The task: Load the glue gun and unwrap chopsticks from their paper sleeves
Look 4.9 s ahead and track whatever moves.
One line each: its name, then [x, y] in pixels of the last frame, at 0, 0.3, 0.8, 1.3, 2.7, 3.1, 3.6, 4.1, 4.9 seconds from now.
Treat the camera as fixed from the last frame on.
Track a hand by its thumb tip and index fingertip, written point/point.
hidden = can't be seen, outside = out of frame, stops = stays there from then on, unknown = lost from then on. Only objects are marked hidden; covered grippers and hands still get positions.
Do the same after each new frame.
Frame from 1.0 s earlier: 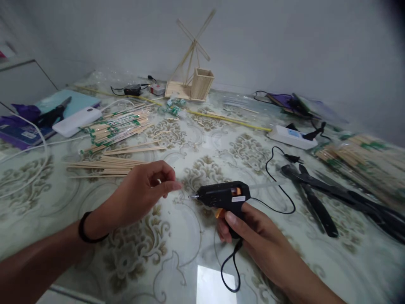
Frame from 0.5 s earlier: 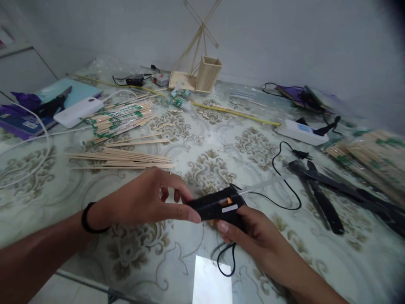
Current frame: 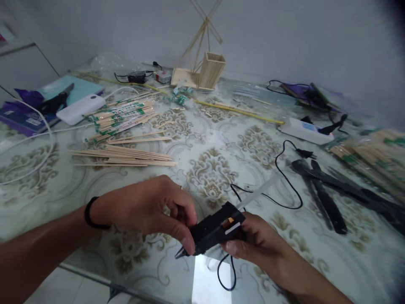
black hot glue gun: [216, 228] [223, 227] [229, 222] [232, 211] [307, 160] [271, 166] [267, 166] [246, 171] [230, 177]
bunch of bare wooden chopsticks: [123, 157] [123, 157] [123, 157] [123, 157] [123, 157] [123, 157] [123, 157] [123, 157] [95, 147]
left hand: [199, 257]/[190, 239] [192, 205]/[185, 212] [183, 158]/[148, 181] [188, 176]/[183, 186] [181, 162]/[182, 170] [177, 157]/[172, 170] [180, 165]/[178, 177] [139, 161]/[141, 152] [99, 155]/[115, 155]
right hand: [220, 241]/[210, 239] [229, 243]/[226, 245] [232, 236]/[232, 240] [232, 226]/[232, 234] [279, 177]/[272, 175] [258, 182]/[251, 177] [258, 183]/[250, 182] [246, 187]/[235, 184] [230, 188]/[222, 186]

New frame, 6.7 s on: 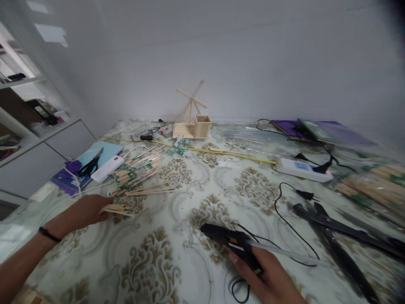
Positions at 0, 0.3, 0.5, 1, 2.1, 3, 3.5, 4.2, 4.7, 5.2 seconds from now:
black hot glue gun: [230, 240] [232, 234] [232, 233] [232, 234] [228, 238] hidden hidden [225, 240] [227, 244] [224, 246]
bunch of bare wooden chopsticks: [95, 208] [128, 190] [138, 188] [131, 177] [125, 172] [126, 175] [119, 177] [99, 210] [140, 191] [101, 216]
left hand: [108, 208]/[112, 204] [138, 191]/[142, 189] [150, 192]/[148, 185] [143, 172]/[135, 178] [133, 174]/[131, 169] [137, 177]/[135, 171] [133, 176]/[132, 170] [118, 209]/[118, 202] [150, 192]/[149, 185] [114, 217]/[112, 210]

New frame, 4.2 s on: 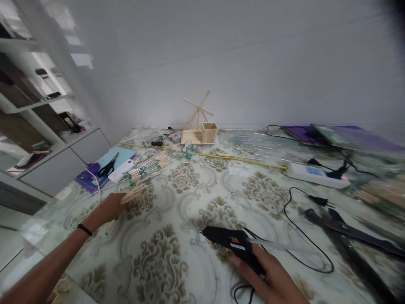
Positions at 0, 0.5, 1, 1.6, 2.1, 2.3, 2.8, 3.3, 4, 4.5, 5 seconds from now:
black hot glue gun: [231, 240] [234, 243] [230, 244] [235, 240] [234, 238] [236, 237] [234, 240] [239, 235] [288, 219] [292, 215] [281, 213]
bunch of bare wooden chopsticks: [116, 203] [151, 188] [116, 209] [176, 187] [182, 176] [184, 172] [164, 184] [199, 178] [178, 229] [196, 195] [147, 241]
left hand: [131, 206]/[130, 200] [160, 193]/[158, 186] [127, 214]/[125, 208] [182, 190]/[180, 184] unknown
right hand: [234, 256]/[228, 245] [238, 257]/[232, 252] [237, 259]/[230, 252] [242, 258]/[235, 243] [241, 254]/[234, 235] [243, 254]/[235, 233] [241, 255]/[235, 238] [246, 253]/[237, 233] [276, 233]/[265, 223] [280, 227]/[270, 220] [271, 227]/[267, 218]

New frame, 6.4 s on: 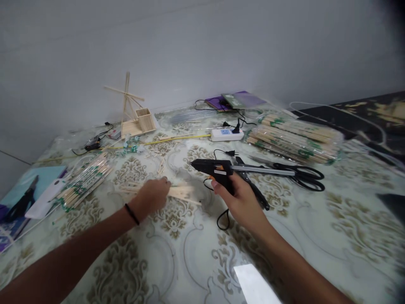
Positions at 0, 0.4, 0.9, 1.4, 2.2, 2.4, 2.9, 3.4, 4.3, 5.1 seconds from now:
black hot glue gun: [216, 168] [217, 164] [212, 169] [208, 172] [214, 187] stops
bunch of bare wooden chopsticks: [161, 191] [144, 177] [120, 202] [111, 204] [113, 229] [101, 231] [74, 237] [91, 221] [103, 270] [76, 251]
small bunch of bare and sleeved chopsticks: hidden hidden hidden hidden hidden hidden hidden hidden [204, 179] [180, 181]
left hand: [168, 197]/[168, 191] [154, 180]/[153, 180] [144, 194]/[141, 203] [136, 189]/[136, 195] [150, 214]/[150, 225] [142, 215]/[142, 226] [132, 213]/[137, 222] [131, 212]/[128, 226] [131, 244]/[140, 245] [105, 234]/[106, 242]
right hand: [213, 180]/[210, 173] [214, 178]/[212, 173] [208, 182]/[208, 182] [205, 185]/[204, 185] [150, 197]/[154, 204] [136, 191]/[141, 202] [113, 212]/[123, 227] [119, 211]/[125, 227] [195, 123]/[196, 145] [151, 172]/[153, 166]

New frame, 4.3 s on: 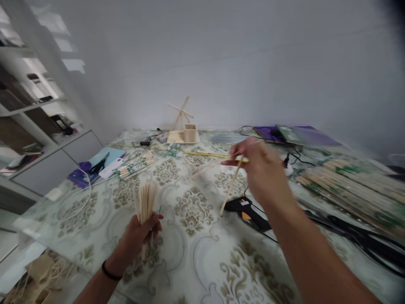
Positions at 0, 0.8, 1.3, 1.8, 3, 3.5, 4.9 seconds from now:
bunch of bare wooden chopsticks: [146, 215] [132, 203] [135, 209] [134, 212] stops
bundle of chopsticks in green-printed sleeves: [135, 165] [135, 165] [135, 165] [137, 164] [155, 174] [175, 210] [157, 221]
small bunch of bare and sleeved chopsticks: [233, 183] [209, 188] [229, 192] [232, 177] [180, 177] [204, 214] [183, 217]
left hand: [160, 214]/[163, 221] [140, 203]/[139, 209] [137, 212]/[141, 207] [141, 170]/[140, 162] [167, 185]/[165, 174] [190, 218]/[193, 215] [173, 231]/[167, 229]
right hand: [237, 141]/[234, 157] [185, 172]/[188, 169] [201, 170]/[204, 168] [219, 153]/[222, 150] [161, 181]/[166, 177] [203, 198]/[197, 208] [184, 182]/[195, 207]

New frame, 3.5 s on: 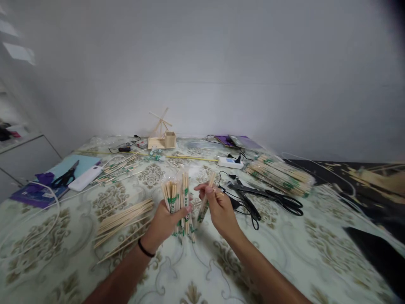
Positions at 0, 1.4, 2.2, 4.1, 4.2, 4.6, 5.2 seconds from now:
bundle of chopsticks in green-printed sleeves: [177, 204] [165, 215] [109, 207] [184, 211] [185, 211] [175, 206] [175, 202]
small bunch of bare and sleeved chopsticks: [206, 198] [194, 201] [216, 185] [210, 202] [210, 201] [222, 209] [212, 207]
left hand: [192, 207]/[192, 205] [183, 219]/[176, 220] [117, 209]/[112, 210] [200, 215]/[200, 214] [200, 216]/[200, 214] [193, 207]/[193, 201] [193, 205]/[193, 210]
right hand: [205, 185]/[198, 196] [193, 171]/[200, 193] [212, 172]/[207, 185] [201, 200]/[189, 199] [201, 200]/[189, 198] [208, 202]/[195, 204] [200, 208]/[194, 212]

